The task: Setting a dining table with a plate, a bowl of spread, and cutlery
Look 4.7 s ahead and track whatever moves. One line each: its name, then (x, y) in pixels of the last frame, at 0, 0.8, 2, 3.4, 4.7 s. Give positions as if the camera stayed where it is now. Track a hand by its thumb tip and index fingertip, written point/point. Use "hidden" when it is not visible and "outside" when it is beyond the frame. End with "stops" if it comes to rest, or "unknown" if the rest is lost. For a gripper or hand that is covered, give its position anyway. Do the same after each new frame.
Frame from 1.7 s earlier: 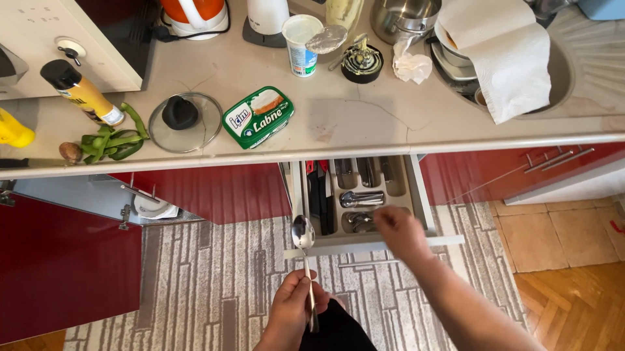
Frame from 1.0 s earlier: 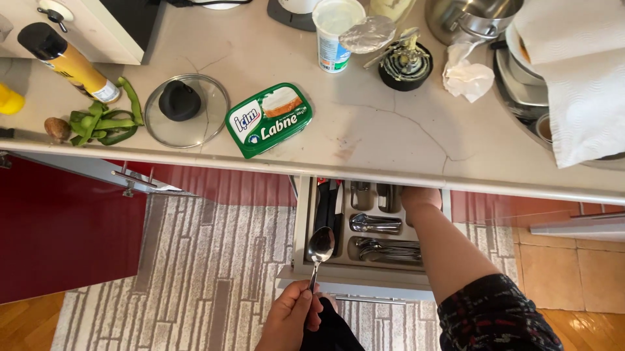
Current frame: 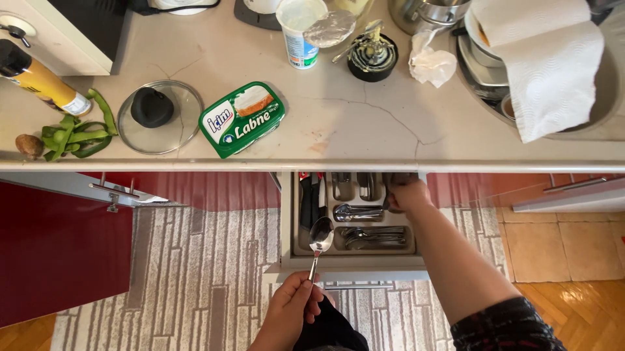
bunch of silver spoons: (315, 259) (311, 293) (304, 283) (313, 254) (313, 317)
silver spoon: (389, 200) (322, 304) hidden hidden hidden
left hand: (307, 285)/(320, 282) (304, 299)/(318, 305) (299, 302)/(311, 309) (308, 274)/(318, 277) (305, 327)/(317, 324)
right hand: (390, 186)/(391, 190) (325, 327)/(324, 324) (401, 206)/(398, 201) (386, 186)/(391, 182) (315, 340)/(315, 335)

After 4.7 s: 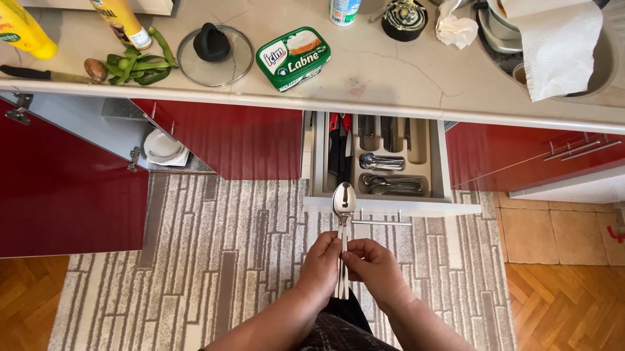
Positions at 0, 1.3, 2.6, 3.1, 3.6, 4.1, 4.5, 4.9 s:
bunch of silver spoons: (344, 235) (349, 199) (355, 196) (373, 195) (388, 190) (375, 235) outside outside
silver spoon: hidden hidden (415, 151) (387, 197) hidden hidden hidden hidden
left hand: (338, 240)/(347, 241) (346, 212)/(356, 216) (351, 208)/(361, 209) (373, 203)/(381, 208) (384, 200)/(389, 208) (373, 239)/(379, 248) outside outside
right hand: (344, 255)/(344, 251) (423, 143)/(416, 142) (416, 161)/(416, 161) (393, 219)/(390, 216) (386, 222)/(384, 219) (375, 257)/(378, 252) outside/(406, 343) outside

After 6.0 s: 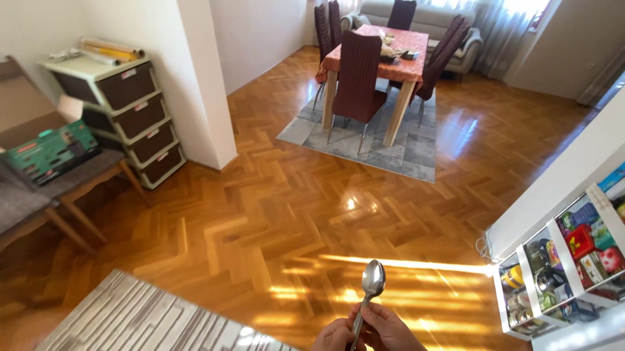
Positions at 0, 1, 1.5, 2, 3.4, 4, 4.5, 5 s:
bunch of silver spoons: (364, 306) (438, 178) (424, 136) (438, 114) (414, 64) (407, 66) (405, 72) (404, 72)
left hand: (357, 335)/(358, 342) (425, 185)/(433, 187) (414, 143)/(419, 144) (424, 121)/(429, 122) (411, 71)/(412, 71) (406, 73)/(409, 72) (406, 75)/(404, 76) (403, 81)/(400, 79)
right hand: (363, 307)/(353, 310) (438, 181)/(431, 182) (423, 137)/(419, 137) (437, 115)/(435, 115) (414, 64)/(412, 65) (409, 66)/(407, 68) (405, 75)/(403, 75) (406, 71)/(404, 72)

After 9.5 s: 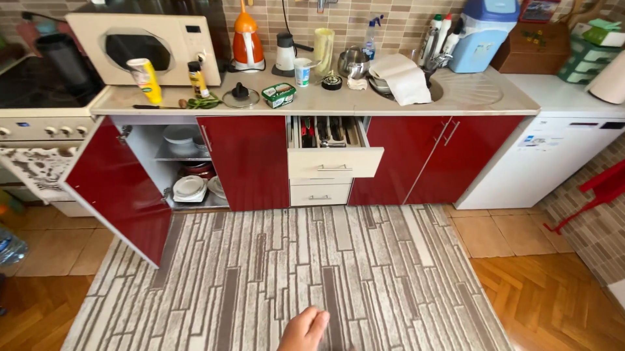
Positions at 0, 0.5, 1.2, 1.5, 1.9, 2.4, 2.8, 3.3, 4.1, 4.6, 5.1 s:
bunch of silver forks: hidden hidden hidden hidden hidden hidden hidden (330, 147) (315, 153) stops
left hand: (325, 314)/(319, 329) (327, 223)/(328, 233) (309, 154)/(306, 162) (313, 147)/(311, 154) (315, 148)/(313, 154) (315, 151)/(313, 156) (314, 146)/(312, 151) (317, 152)/(321, 152) (312, 156)/(317, 155) stops

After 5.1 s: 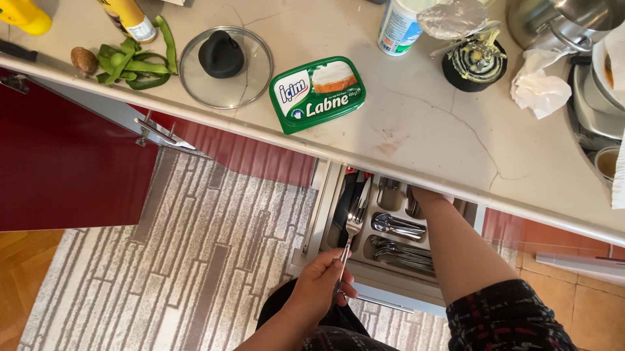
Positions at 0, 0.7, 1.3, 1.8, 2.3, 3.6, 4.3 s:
bunch of silver forks: (348, 247) (345, 255) (349, 281) (349, 289) (344, 269) (343, 249) (354, 274)
silver fork: hidden (423, 214) (370, 284) hidden hidden hidden hidden
left hand: (338, 264)/(350, 253) (340, 263)/(349, 255) (347, 287)/(358, 284) (348, 297)/(353, 292) (343, 277)/(353, 277) (341, 259)/(350, 255) (353, 279)/(365, 276)
right hand: (413, 177)/(412, 178) (425, 195)/(433, 203) (371, 295)/(373, 304) (347, 306)/(346, 308) (399, 256)/(398, 257) (427, 185)/(433, 188) (381, 282)/(381, 288)

